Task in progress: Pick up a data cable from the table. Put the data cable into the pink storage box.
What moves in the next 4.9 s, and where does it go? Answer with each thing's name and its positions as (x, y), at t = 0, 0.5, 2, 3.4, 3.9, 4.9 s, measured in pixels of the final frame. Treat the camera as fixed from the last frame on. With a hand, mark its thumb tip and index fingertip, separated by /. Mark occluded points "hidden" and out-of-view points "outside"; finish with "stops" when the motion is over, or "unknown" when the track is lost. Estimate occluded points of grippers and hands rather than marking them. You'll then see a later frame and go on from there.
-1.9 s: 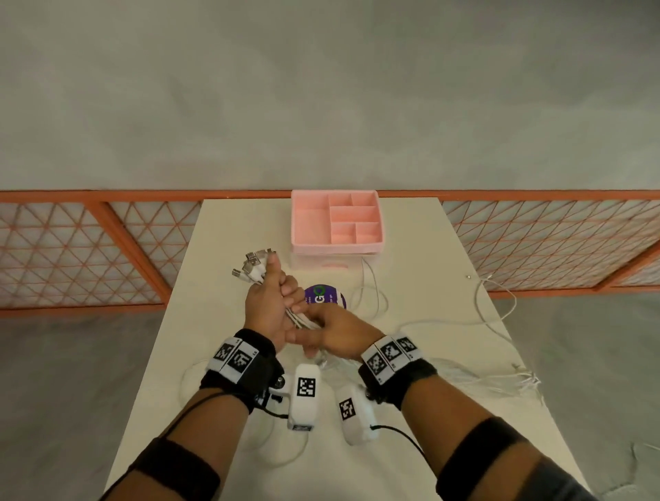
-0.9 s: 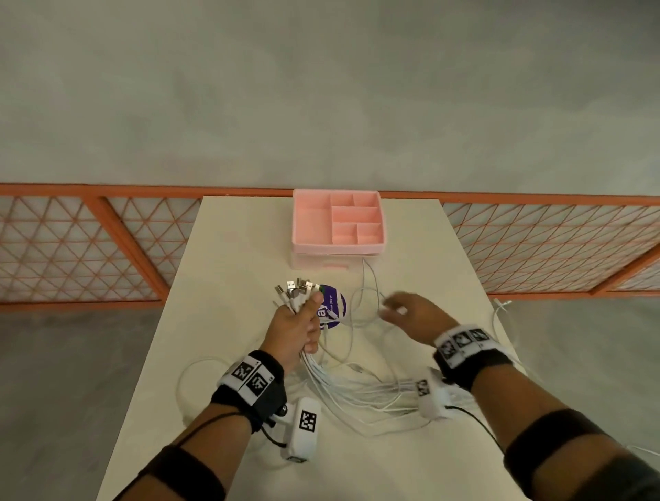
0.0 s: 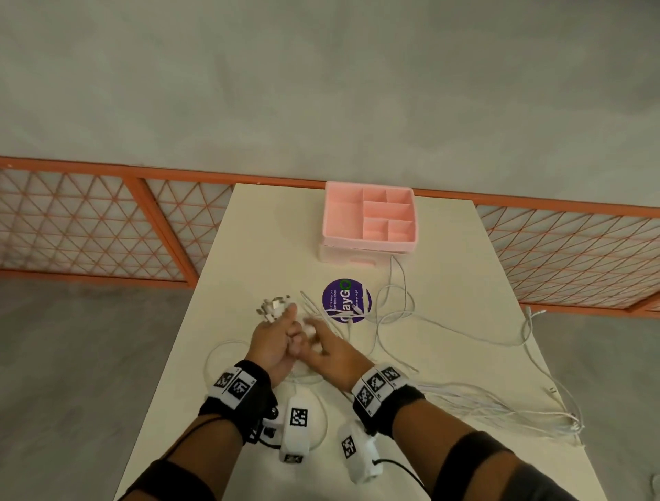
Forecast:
bundle of white data cables: (309, 356) (355, 354) (352, 373) (352, 378) (353, 385) (360, 387)
white data cable: hidden hidden (361, 325) (382, 218) (421, 235) (414, 272)
left hand: (296, 308)/(298, 320) (249, 285)/(249, 301) (335, 286)/(339, 292) (347, 300)/(348, 307) (350, 303)/(355, 309) (349, 308)/(351, 320)
right hand: (288, 347)/(298, 324) (456, 383)/(470, 387) (367, 333)/(366, 335) (357, 286)/(357, 299) (367, 252)/(365, 260) (432, 277)/(429, 247)

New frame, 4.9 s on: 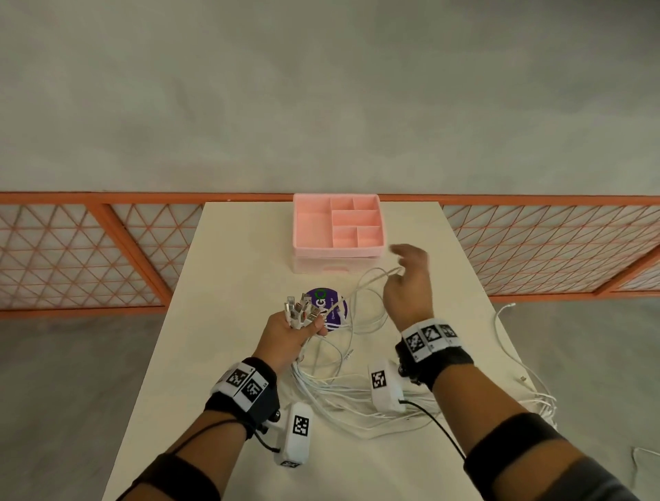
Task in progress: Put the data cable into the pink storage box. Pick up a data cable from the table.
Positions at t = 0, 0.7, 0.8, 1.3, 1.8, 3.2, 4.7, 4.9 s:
bundle of white data cables: (335, 394) (335, 393) (334, 389) (330, 390) (321, 387) (344, 365) (298, 364) (297, 364)
white data cable: (379, 275) (356, 235) (362, 238) (417, 268) (418, 269) (424, 284) hidden hidden
left hand: (320, 316)/(323, 328) (304, 317)/(307, 322) (299, 312)/(302, 316) (318, 315)/(316, 318) (302, 309)/(305, 314) (257, 279)/(273, 287) (296, 308)/(305, 317) (299, 331)/(305, 331)
right hand: (397, 278)/(391, 250) (382, 213)/(369, 224) (390, 222)/(375, 232) (325, 319)/(333, 333) (330, 289)/(322, 300) (401, 340)/(401, 350) (250, 307)/(258, 299) (278, 294)/(273, 300)

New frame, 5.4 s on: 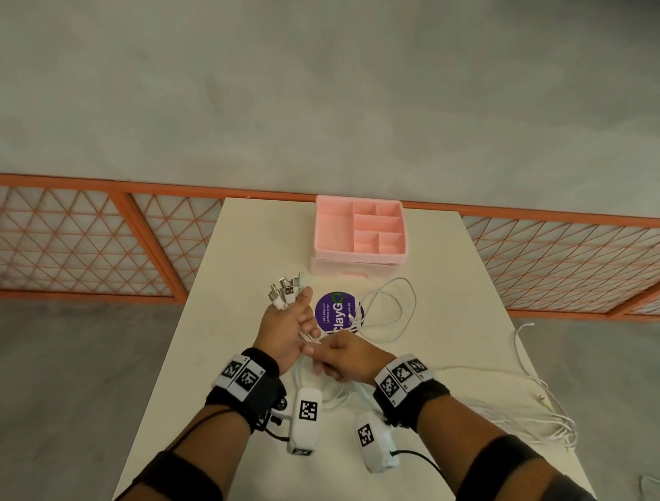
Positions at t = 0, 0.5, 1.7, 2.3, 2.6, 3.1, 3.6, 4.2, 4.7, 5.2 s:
bundle of white data cables: (335, 380) (333, 349) (357, 388) (357, 400) (363, 408) (371, 403) (342, 384) (340, 385) (350, 355) (373, 387)
white data cable: hidden hidden (415, 293) (415, 293) (416, 326) (400, 303) (347, 355) (337, 358) (358, 331) (399, 329)
left hand: (312, 290)/(306, 305) (315, 325)/(324, 322) (302, 311)/(308, 326) (305, 318)/(312, 334) (312, 320)/(315, 337) (313, 315)/(316, 330) (304, 312)/(314, 325) (313, 316)/(328, 318) (274, 302)/(288, 314) (298, 289)/(306, 306)
right hand: (302, 345)/(316, 370) (319, 344)/(338, 368) (383, 413)/(395, 396) (381, 369)/(383, 352) (387, 379)/(388, 376) (382, 261)/(390, 273) (324, 327)/(324, 334) (319, 333)/(309, 331) (359, 335)/(363, 341) (411, 323)/(407, 326)

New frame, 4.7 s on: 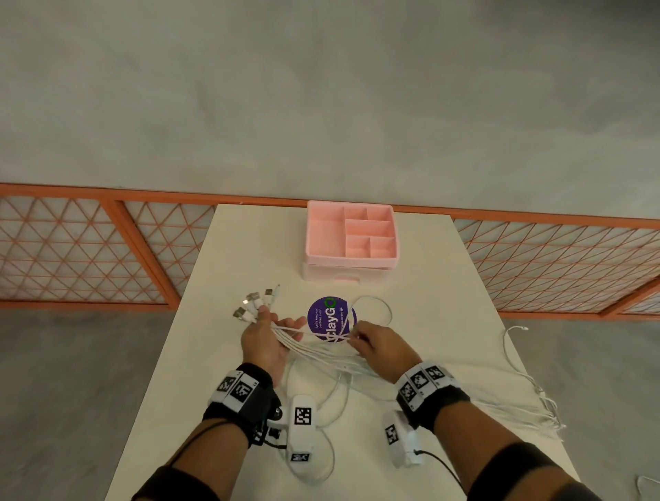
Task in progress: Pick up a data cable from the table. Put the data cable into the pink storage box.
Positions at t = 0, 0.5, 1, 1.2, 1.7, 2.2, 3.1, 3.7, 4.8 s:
bundle of white data cables: (340, 361) (363, 392) (343, 381) (350, 396) (341, 389) (360, 396) (343, 392) (376, 401) (387, 378)
white data cable: (345, 336) (387, 333) (368, 284) (369, 241) (340, 316) (400, 235) (356, 272) (442, 215) (539, 333)
left hand: (264, 308)/(278, 320) (288, 295)/(296, 312) (312, 297)/(323, 311) (300, 315)/(305, 326) (320, 307)/(323, 318) (304, 313)/(309, 324) (325, 306)/(331, 319) (291, 310)/(297, 324) (262, 294)/(274, 309)
right hand: (350, 340)/(354, 346) (402, 327)/(398, 329) (353, 276)/(342, 268) (392, 247)/(379, 242) (338, 320)/(340, 330) (436, 217)/(425, 218) (331, 312)/(327, 307) (460, 227)/(459, 231) (573, 332)/(607, 310)

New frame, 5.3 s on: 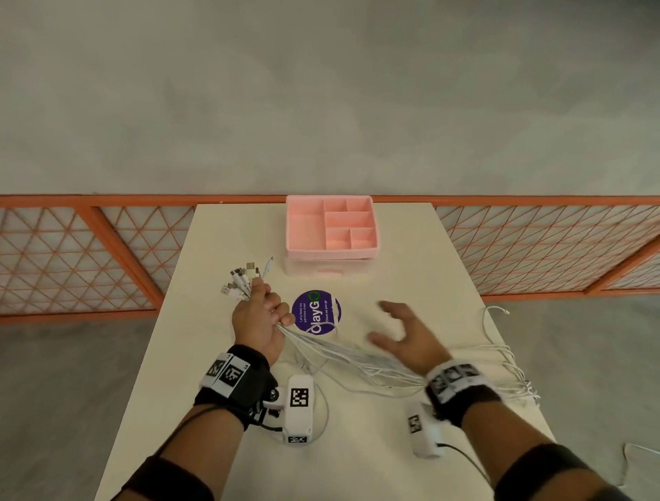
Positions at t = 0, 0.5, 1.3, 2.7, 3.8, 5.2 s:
bundle of white data cables: (356, 359) (328, 350) (368, 396) (343, 394) (347, 383) (328, 352)
white data cable: hidden (317, 412) (317, 412) (308, 288) (321, 257) (316, 328)
left hand: (257, 278)/(270, 292) (214, 272)/(228, 285) (256, 313)/(262, 328) (266, 307)/(269, 325) (257, 313)/(261, 328) (226, 296)/(240, 302)
right hand: (368, 335)/(379, 305) (360, 370)/(366, 375) (483, 394)/(491, 375) (334, 253)/(336, 257) (358, 158)/(349, 164) (350, 339)/(350, 342)

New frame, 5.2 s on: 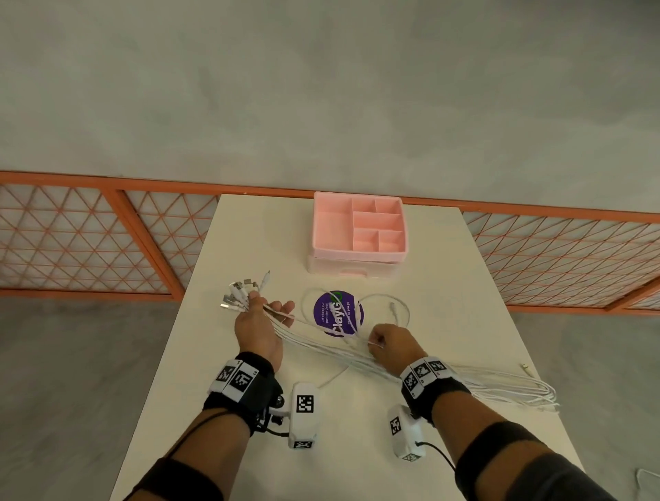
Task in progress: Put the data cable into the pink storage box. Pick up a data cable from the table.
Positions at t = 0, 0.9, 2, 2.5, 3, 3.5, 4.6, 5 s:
bundle of white data cables: (356, 359) (380, 389) (393, 394) (395, 394) (399, 394) (405, 395) (366, 346) (391, 394)
white data cable: (356, 339) (403, 304) (500, 424) (497, 415) (472, 293) (522, 381) hidden hidden
left hand: (254, 294)/(269, 301) (279, 307)/(284, 327) (265, 317)/(274, 334) (280, 309)/(286, 326) (279, 311)/(285, 328) (282, 314)/(288, 331) (229, 247)/(242, 261) (287, 298)/(292, 314)
right hand: (375, 346)/(375, 349) (421, 272)/(439, 260) (548, 349)/(539, 368) (506, 332)/(492, 350) (499, 310)/(495, 299) (585, 356)/(586, 360) (471, 389)/(473, 389) (489, 418)/(500, 397)

